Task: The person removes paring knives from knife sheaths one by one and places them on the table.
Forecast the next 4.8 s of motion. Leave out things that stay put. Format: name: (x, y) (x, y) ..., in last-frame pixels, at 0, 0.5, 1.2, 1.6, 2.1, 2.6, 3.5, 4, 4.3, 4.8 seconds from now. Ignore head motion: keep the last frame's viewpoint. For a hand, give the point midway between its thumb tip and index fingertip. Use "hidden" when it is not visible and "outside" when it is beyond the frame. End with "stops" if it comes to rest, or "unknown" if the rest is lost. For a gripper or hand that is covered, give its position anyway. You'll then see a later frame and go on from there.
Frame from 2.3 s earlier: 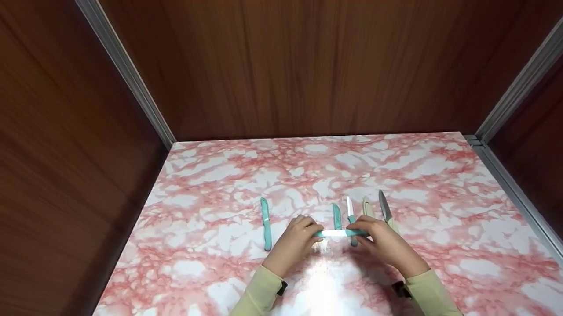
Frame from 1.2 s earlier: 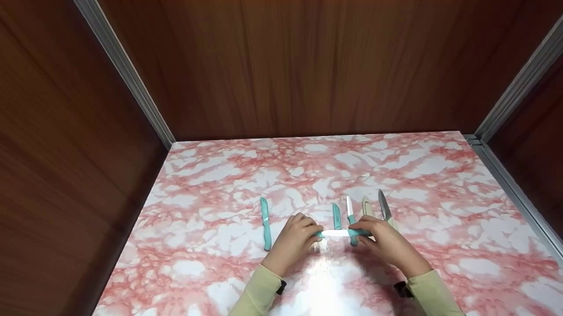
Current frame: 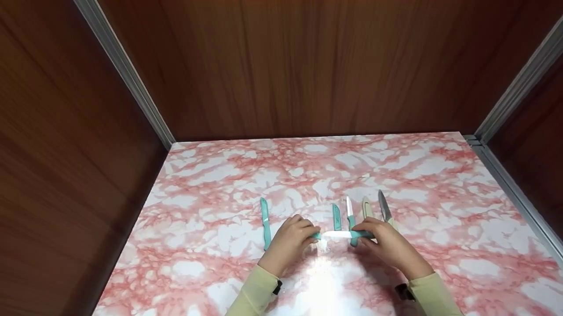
teal paring knife with white blade: (351, 234) (355, 231) (350, 228) (345, 228) (339, 229) (336, 227) (330, 224) (328, 222) stops
teal knife sheath: (315, 236) (314, 237) (315, 239) (316, 239) (317, 239) (317, 240) hidden hidden hidden (304, 214)
right hand: (358, 234) (361, 232) (356, 230) (349, 231) (342, 230) (339, 230) (334, 225) (332, 223) stops

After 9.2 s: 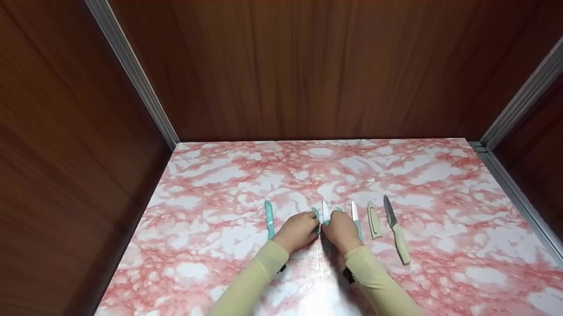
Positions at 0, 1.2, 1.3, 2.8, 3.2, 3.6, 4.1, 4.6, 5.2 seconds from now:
left hand: (320, 228) (321, 224) (321, 224) (308, 213) (303, 214) (295, 213) (286, 212) (277, 213) (274, 213)
right hand: (333, 222) (336, 220) (337, 219) (315, 216) (311, 218) (308, 219) (299, 222) (289, 229) (278, 239)

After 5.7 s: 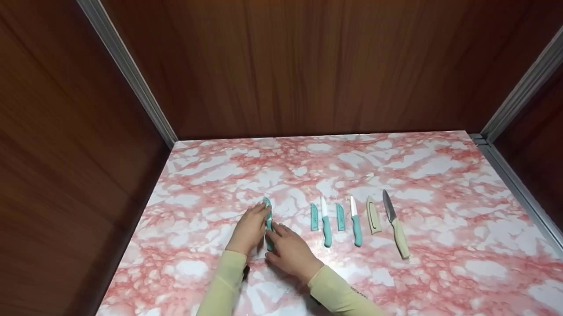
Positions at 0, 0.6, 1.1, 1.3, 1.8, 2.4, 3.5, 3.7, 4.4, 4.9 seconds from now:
teal paring knife with white blade: (269, 227) (269, 227) (269, 227) (269, 226) (269, 224) (270, 221) (272, 221) (274, 221) (283, 222) (293, 219)
left hand: (273, 209) (274, 213) (274, 213) (274, 212) (273, 213) (273, 214) (278, 217) (279, 217) (286, 217) (294, 216)
right hand: (271, 238) (269, 240) (268, 240) (269, 240) (273, 234) (275, 223) (280, 223) (282, 221) (290, 219) (298, 217)

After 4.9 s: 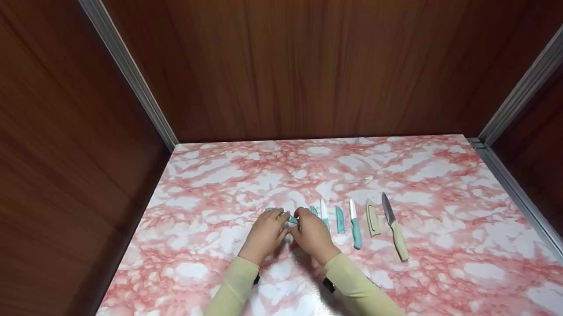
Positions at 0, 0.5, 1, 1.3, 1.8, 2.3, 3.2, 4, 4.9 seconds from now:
teal paring knife with white blade: (293, 220) (297, 223) (302, 224) (306, 225) (313, 228) (319, 233) (335, 241) (345, 240) (347, 241)
teal knife sheath: (278, 212) (285, 216) (292, 219) (295, 221) (304, 225) (312, 231) (327, 240) (335, 240) (336, 241)
left hand: (294, 218) (297, 219) (303, 222) (305, 223) (310, 227) (316, 232) (330, 239) (340, 239) (341, 241)
right hand: (298, 219) (303, 221) (310, 223) (313, 225) (321, 227) (328, 233) (343, 240) (352, 239) (353, 242)

